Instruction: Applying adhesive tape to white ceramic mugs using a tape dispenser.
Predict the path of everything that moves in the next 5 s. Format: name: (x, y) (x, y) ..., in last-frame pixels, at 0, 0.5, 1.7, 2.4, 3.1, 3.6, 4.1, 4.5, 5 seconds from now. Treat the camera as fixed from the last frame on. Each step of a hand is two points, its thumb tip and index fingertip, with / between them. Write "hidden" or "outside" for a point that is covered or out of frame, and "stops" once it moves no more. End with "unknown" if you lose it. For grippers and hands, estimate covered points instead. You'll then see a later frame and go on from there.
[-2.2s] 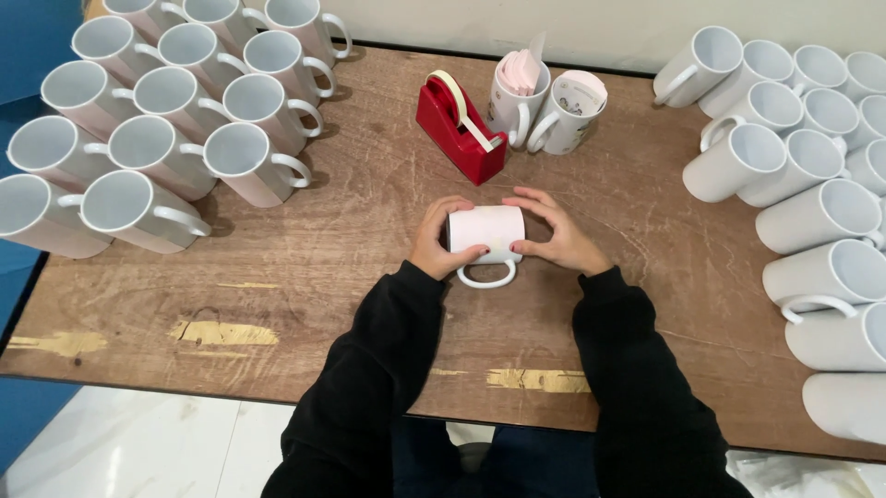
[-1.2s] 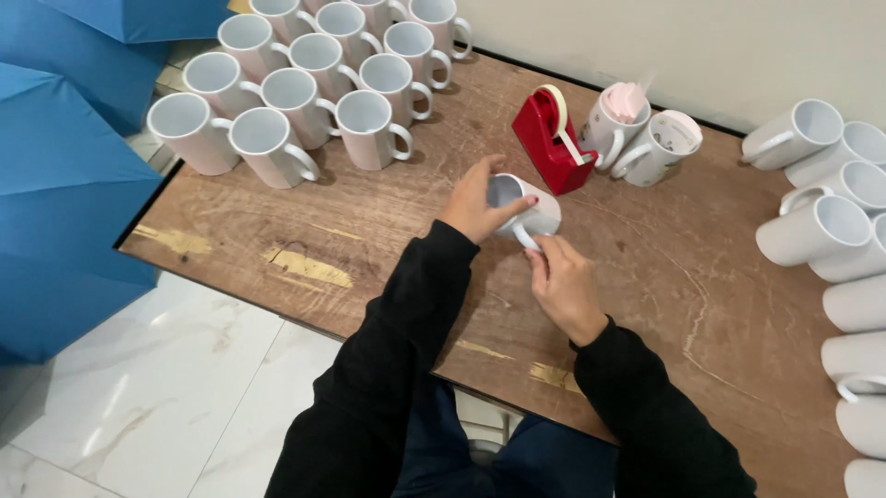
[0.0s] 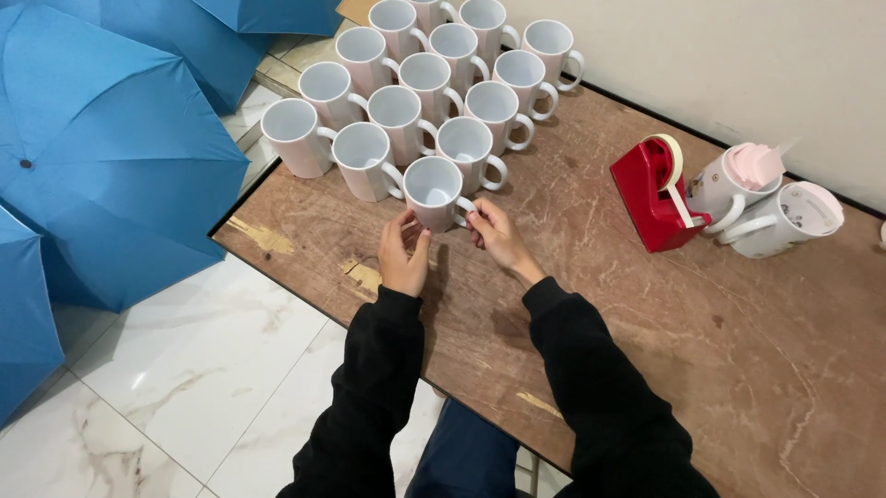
white ceramic mug: hidden hidden outside (828, 437) (665, 342) (666, 342) (667, 344) (655, 342) (638, 337)
pale pink transfer paper: hidden hidden hidden hidden hidden hidden (788, 171) (811, 253) (665, 345)
left hand: (426, 232)/(410, 211) (433, 241)/(408, 216) outside (825, 463)/(826, 437) (688, 372)/(657, 353) (685, 371)/(651, 354) (691, 371)/(659, 354) (656, 330)/(651, 329) (647, 331)/(637, 328)
right hand: (470, 213)/(465, 222) (487, 234)/(493, 202) outside (816, 471)/outside (665, 381)/(690, 327) (836, 254)/(843, 247) (788, 179)/(792, 179) (861, 237)/(875, 219) (669, 329)/(679, 304)

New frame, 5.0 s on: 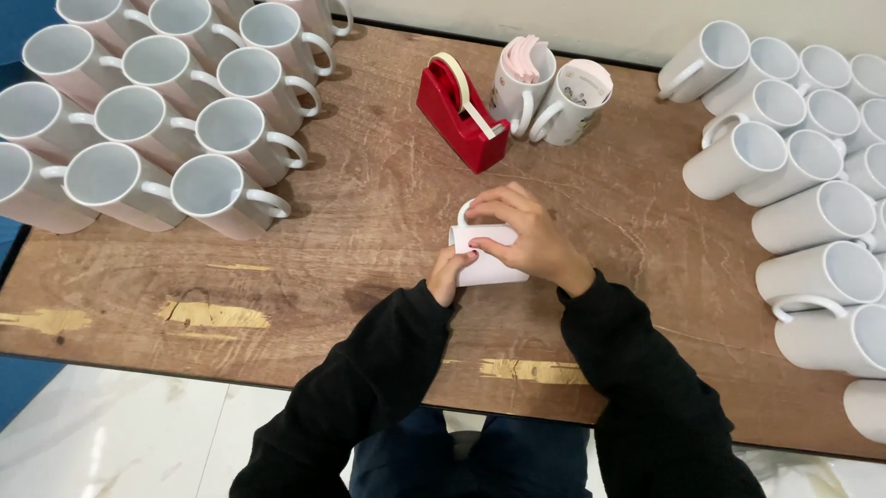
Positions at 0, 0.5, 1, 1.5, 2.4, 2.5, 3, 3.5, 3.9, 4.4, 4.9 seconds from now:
small piece of cream tape: hidden hidden hidden hidden hidden hidden hidden hidden hidden (500, 143) (518, 160)
left hand: (486, 247)/(483, 247) (473, 252)/(469, 259) (499, 283)/(488, 224) stops
right hand: (467, 244)/(466, 217) (509, 279)/(511, 228) (512, 281)/(515, 227) (512, 280)/(516, 225) (521, 227)/(513, 221) (521, 225)/(513, 219) (524, 228)/(514, 223) (541, 183)/(537, 171) (491, 128)/(490, 124) (499, 140)/(500, 141) (524, 158)/(521, 158)

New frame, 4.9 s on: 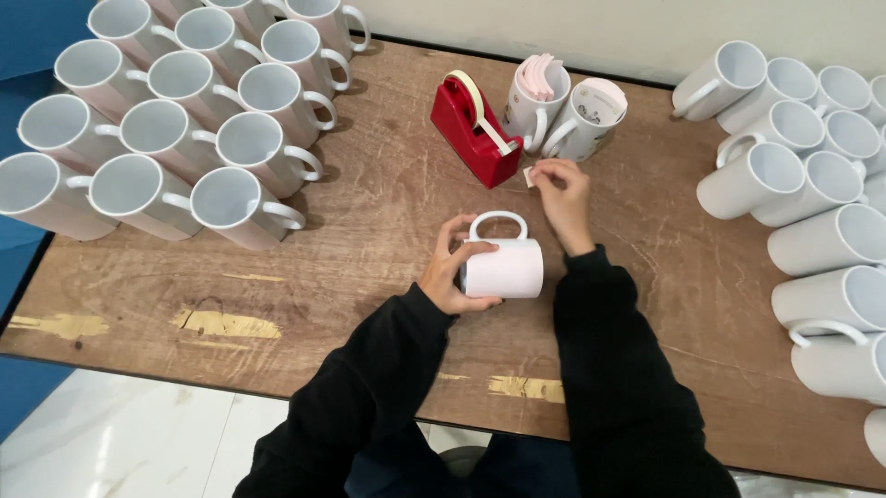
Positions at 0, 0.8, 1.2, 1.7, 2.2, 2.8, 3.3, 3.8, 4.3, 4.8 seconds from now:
white ceramic mug: (501, 267) (499, 269) (501, 270) (498, 269) (499, 266) (498, 252) stops
pale pink transfer paper: (504, 270) (501, 272) (501, 272) (492, 273) (498, 268) (501, 252) stops
small piece of cream tape: (529, 177) (505, 246) (504, 247) (498, 249) hidden hidden hidden hidden hidden hidden
small piece of cream tape: hidden hidden hidden hidden hidden hidden (509, 152) (514, 154) (559, 227) (527, 269)
left hand: (503, 300)/(496, 244) (502, 302)/(495, 247) (502, 301)/(495, 246) (500, 301)/(493, 245) (498, 299)/(491, 241) (500, 277)/(460, 223) (497, 271)/(479, 259) (497, 269)/(485, 274) stops
right hand: (535, 175)/(532, 175) (505, 255)/(511, 243) (499, 255)/(519, 236) (507, 253)/(499, 242) (522, 233)/(522, 230) (501, 142)/(501, 141) (510, 153)/(508, 154) (517, 156)/(520, 159) (561, 224)/(560, 217) (529, 265)/(544, 256)

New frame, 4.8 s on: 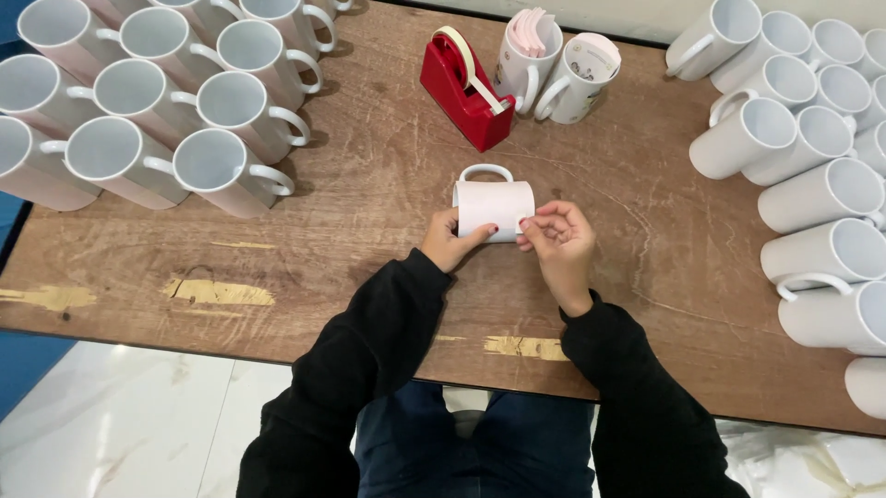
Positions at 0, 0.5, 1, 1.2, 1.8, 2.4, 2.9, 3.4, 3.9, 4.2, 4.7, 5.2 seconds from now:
white ceramic mug: (494, 210) (494, 209) (493, 209) (493, 209) (493, 210) (494, 208) (493, 203) (494, 208) (494, 209) (495, 220) (494, 192) (495, 205)
pale pink transfer paper: (496, 206) (497, 205) (496, 205) (494, 205) (495, 204) (495, 203) (494, 200) (496, 202) (495, 205) (495, 224) (494, 217) hidden
small piece of cream tape: (522, 224) (552, 209) (507, 228) (502, 230) (500, 231) (503, 227) (498, 225) hidden hidden hidden hidden hidden
left hand: (496, 228)/(480, 232) (494, 230)/(481, 233) (493, 230)/(483, 232) (493, 229)/(484, 230) (493, 229)/(483, 231) (494, 227)/(482, 229) (493, 219)/(484, 220) (497, 217)/(488, 217) (490, 229)/(480, 229) (491, 259)/(483, 242) (469, 189)/(469, 194) (475, 209)/(483, 206)
right hand: (524, 219)/(539, 211) (554, 208)/(583, 206) (509, 225)/(536, 221) (508, 225)/(530, 223) (507, 222)/(526, 226) (498, 211)/(522, 172) (495, 220)/(512, 175) (501, 225)/(537, 153) (499, 220)/(534, 158) (525, 194)/(540, 157) (513, 180)/(506, 165) (534, 191)/(537, 183)

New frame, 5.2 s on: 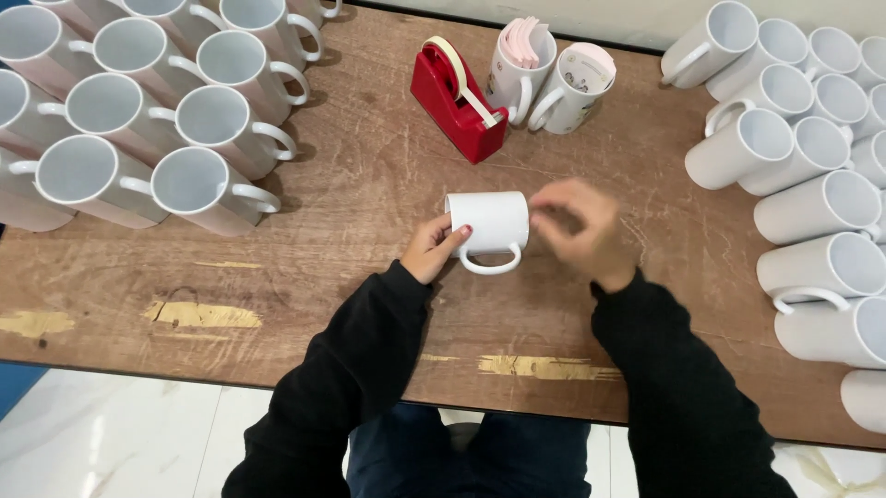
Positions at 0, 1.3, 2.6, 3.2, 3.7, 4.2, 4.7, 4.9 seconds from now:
left hand: (467, 227)/(475, 223) (465, 230)/(468, 250) (477, 244)/(488, 215) (493, 251)/(488, 213) stops
right hand: (527, 213)/(529, 206) (466, 257)/(465, 226) (512, 253)/(509, 203) (512, 257)/(515, 201) (513, 258)/(514, 203) (516, 258)/(517, 203) (549, 148)/(550, 130) (502, 126)/(499, 115)

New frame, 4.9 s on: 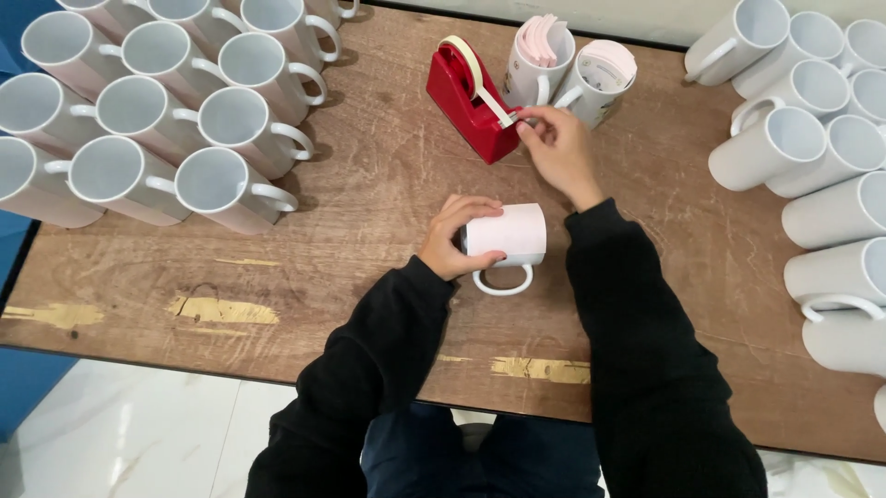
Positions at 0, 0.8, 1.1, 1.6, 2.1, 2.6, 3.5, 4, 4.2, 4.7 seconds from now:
small piece of cream tape: hidden (512, 128) (514, 120) (525, 188) (507, 207) (507, 208) (500, 208) hidden hidden hidden
right hand: (519, 126)/(516, 115) (510, 130)/(508, 131) (516, 128)/(519, 130) (530, 178)/(521, 176) (510, 208)/(508, 204) (502, 211)/(512, 183) (510, 211)/(498, 205) (497, 269)/(500, 204) (497, 269)/(500, 206) (499, 248)/(510, 198)

